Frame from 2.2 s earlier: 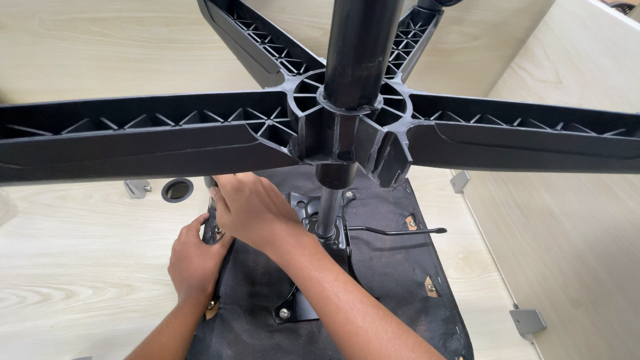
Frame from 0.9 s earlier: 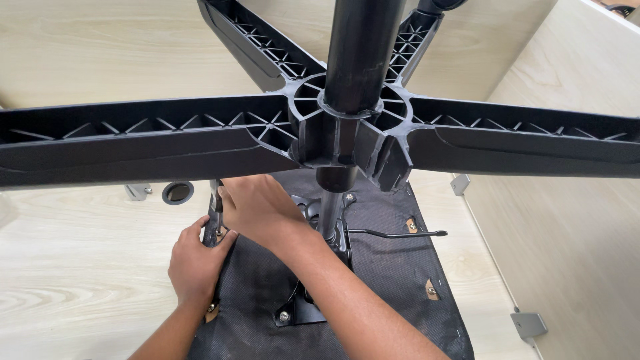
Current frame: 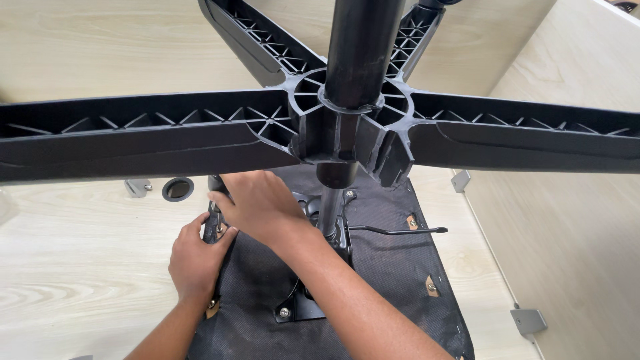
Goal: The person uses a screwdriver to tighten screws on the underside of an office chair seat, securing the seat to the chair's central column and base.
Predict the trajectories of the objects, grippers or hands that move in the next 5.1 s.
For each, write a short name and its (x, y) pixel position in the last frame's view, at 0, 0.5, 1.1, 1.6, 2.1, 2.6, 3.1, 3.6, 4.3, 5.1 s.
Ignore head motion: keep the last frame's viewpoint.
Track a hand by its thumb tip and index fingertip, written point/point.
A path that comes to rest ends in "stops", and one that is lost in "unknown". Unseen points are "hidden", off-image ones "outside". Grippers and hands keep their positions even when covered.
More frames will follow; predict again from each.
right hand: (203, 191)/(221, 181) (220, 180)/(227, 181) (207, 190)/(230, 188) (209, 187)/(238, 188) (207, 188)/(234, 193) (199, 191)/(231, 188) (219, 197)/(232, 197) (208, 193)/(228, 187) (208, 189)/(228, 178) (208, 191)/(234, 196)

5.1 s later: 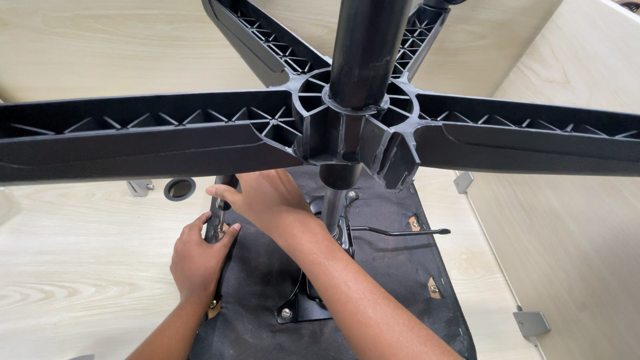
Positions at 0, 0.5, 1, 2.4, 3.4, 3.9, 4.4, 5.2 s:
black-handled screwdriver: (226, 197) (224, 197) (220, 195) (213, 197) (216, 197) (202, 196) (216, 194) (263, 292)
left hand: (241, 229)/(208, 219) (240, 228)/(208, 218) (241, 228)/(209, 218) (241, 229)/(209, 218) (240, 228)/(207, 217) (237, 230)/(203, 220) (238, 227)/(207, 216) (246, 240)/(249, 226)
right hand: (209, 191)/(235, 195) (210, 186)/(226, 188) (213, 173)/(220, 176) (196, 179)/(207, 183) (209, 179)/(208, 176) (189, 179)/(191, 177) (208, 166)/(213, 164) (250, 291)/(255, 248)

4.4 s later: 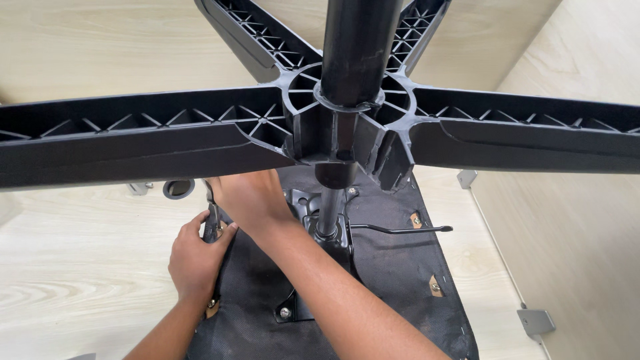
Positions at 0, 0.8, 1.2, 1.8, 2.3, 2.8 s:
black-handled screwdriver: (212, 194) (261, 293) (301, 277) (387, 291) (396, 295) (393, 283)
left hand: (238, 226)/(207, 215) (245, 240)/(248, 225) (263, 262)/(253, 234) (284, 295)/(276, 269) (278, 298)/(270, 270) (284, 307)/(268, 266)
right hand: (203, 165)/(209, 164) (248, 293)/(254, 247) (306, 299)/(296, 238) (380, 300)/(386, 246) (380, 293)/(392, 264) (350, 299)/(371, 250)

